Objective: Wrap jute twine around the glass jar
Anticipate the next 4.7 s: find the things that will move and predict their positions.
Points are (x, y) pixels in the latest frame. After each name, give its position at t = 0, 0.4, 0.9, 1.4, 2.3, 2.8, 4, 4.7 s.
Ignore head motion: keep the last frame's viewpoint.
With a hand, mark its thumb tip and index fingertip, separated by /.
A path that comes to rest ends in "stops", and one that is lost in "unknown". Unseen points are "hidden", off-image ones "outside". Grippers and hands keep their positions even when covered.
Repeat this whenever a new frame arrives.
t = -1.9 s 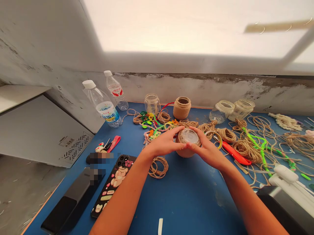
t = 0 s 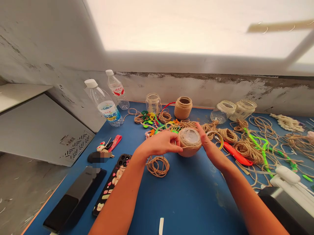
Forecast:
left hand: (183, 151)/(178, 150) (183, 151)/(178, 151) (182, 152)/(178, 152) (184, 155)/(180, 155) (181, 145)/(177, 147) (181, 144)/(178, 145) (182, 144)/(186, 127) (190, 147)/(187, 122)
right hand: (201, 132)/(195, 122) (196, 137)/(192, 124) (192, 147)/(190, 126) (192, 147)/(193, 124) (188, 149)/(189, 128) (188, 149)/(188, 128) (188, 148)/(192, 131) (196, 145)/(195, 126)

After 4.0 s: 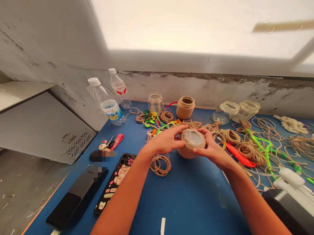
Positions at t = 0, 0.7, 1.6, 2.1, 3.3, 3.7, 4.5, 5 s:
left hand: (185, 144)/(189, 127) (193, 148)/(191, 122) (181, 143)/(181, 139) (183, 139)/(180, 143) (187, 143)/(184, 147) (181, 144)/(181, 147) (183, 144)/(183, 147) (185, 147)/(183, 150)
right hand: (191, 148)/(194, 131) (199, 146)/(198, 126) (190, 147)/(192, 128) (190, 147)/(196, 124) (195, 150)/(194, 127) (193, 147)/(193, 128) (194, 148)/(193, 126) (196, 148)/(199, 125)

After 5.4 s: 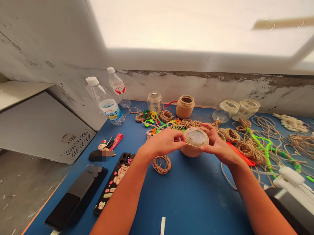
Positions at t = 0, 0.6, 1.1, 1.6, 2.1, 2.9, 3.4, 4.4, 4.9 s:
right hand: (199, 147)/(200, 125) (199, 146)/(199, 123) (195, 145)/(197, 123) (197, 146)/(201, 123) (198, 144)/(201, 122) (198, 145)/(201, 122) (201, 145)/(204, 122) (194, 143)/(199, 123) (196, 144)/(200, 124)

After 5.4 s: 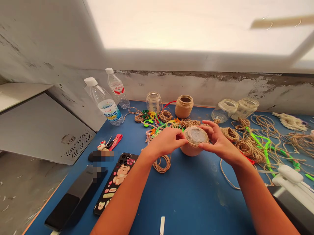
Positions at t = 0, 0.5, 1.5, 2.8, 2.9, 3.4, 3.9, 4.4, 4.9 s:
right hand: (197, 145)/(200, 123) (203, 145)/(202, 123) (191, 144)/(196, 123) (192, 142)/(197, 123) (192, 142)/(197, 124) (194, 144)/(197, 123) (199, 146)/(198, 125) (193, 148)/(194, 126) (196, 149)/(195, 127)

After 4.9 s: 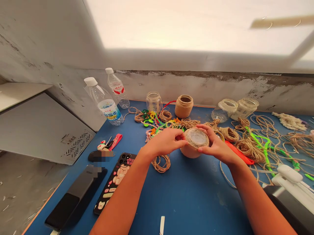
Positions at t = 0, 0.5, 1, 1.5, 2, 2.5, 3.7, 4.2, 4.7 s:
right hand: (196, 149)/(195, 127) (199, 148)/(199, 124) (203, 148)/(199, 127) (194, 147)/(196, 127) (196, 148)/(196, 126) (197, 149)/(195, 127) (197, 150)/(196, 126) (199, 151)/(197, 126) (202, 153)/(195, 127)

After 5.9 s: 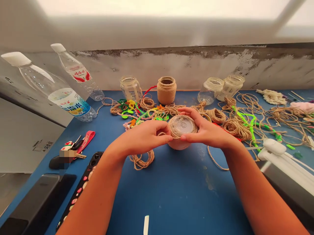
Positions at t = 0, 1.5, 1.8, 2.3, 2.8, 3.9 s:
twine-wrapped glass jar: (182, 132) (183, 139) (184, 139) (181, 142) stops
left hand: (172, 138)/(167, 142) (177, 140)/(173, 142) (177, 140)/(172, 143) (175, 142)/(174, 143) (170, 144)/(165, 149) (174, 143)/(167, 146)
right hand: (180, 139)/(177, 111) (192, 140)/(185, 114) (194, 133)/(187, 113) (173, 128)/(169, 116) (173, 124)/(167, 126) (179, 117)/(176, 105)

